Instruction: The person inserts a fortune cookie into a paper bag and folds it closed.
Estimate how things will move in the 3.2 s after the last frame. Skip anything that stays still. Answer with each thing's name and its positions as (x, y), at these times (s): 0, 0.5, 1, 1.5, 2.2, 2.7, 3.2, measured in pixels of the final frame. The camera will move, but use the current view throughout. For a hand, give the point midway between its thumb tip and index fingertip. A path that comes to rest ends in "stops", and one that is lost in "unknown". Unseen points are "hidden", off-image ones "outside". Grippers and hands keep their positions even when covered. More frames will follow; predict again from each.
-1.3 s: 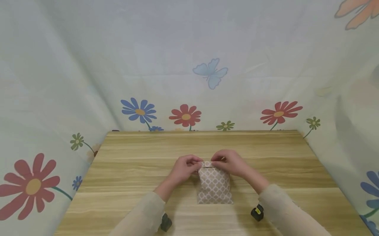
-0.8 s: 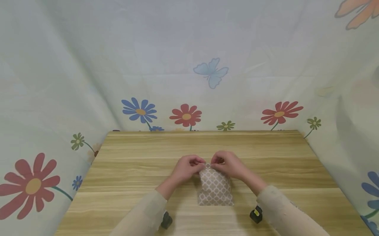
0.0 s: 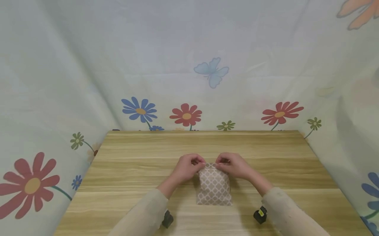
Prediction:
right hand: (212, 164) (213, 165) (216, 165) (217, 165) (219, 166) (220, 168) (221, 165)

